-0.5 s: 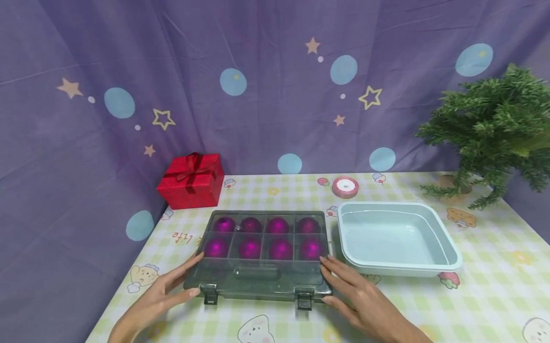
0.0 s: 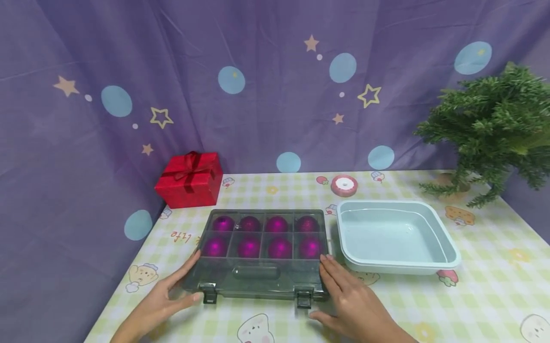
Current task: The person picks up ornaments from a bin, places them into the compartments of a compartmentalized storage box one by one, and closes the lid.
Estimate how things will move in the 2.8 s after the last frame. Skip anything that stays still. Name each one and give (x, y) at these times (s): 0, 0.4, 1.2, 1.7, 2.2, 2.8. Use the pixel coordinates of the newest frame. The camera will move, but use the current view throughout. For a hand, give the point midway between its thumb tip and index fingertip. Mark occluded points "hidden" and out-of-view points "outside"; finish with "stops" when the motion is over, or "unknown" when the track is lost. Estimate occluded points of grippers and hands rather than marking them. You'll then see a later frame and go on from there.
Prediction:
right hand: (307, 291) (306, 288) (307, 280) stops

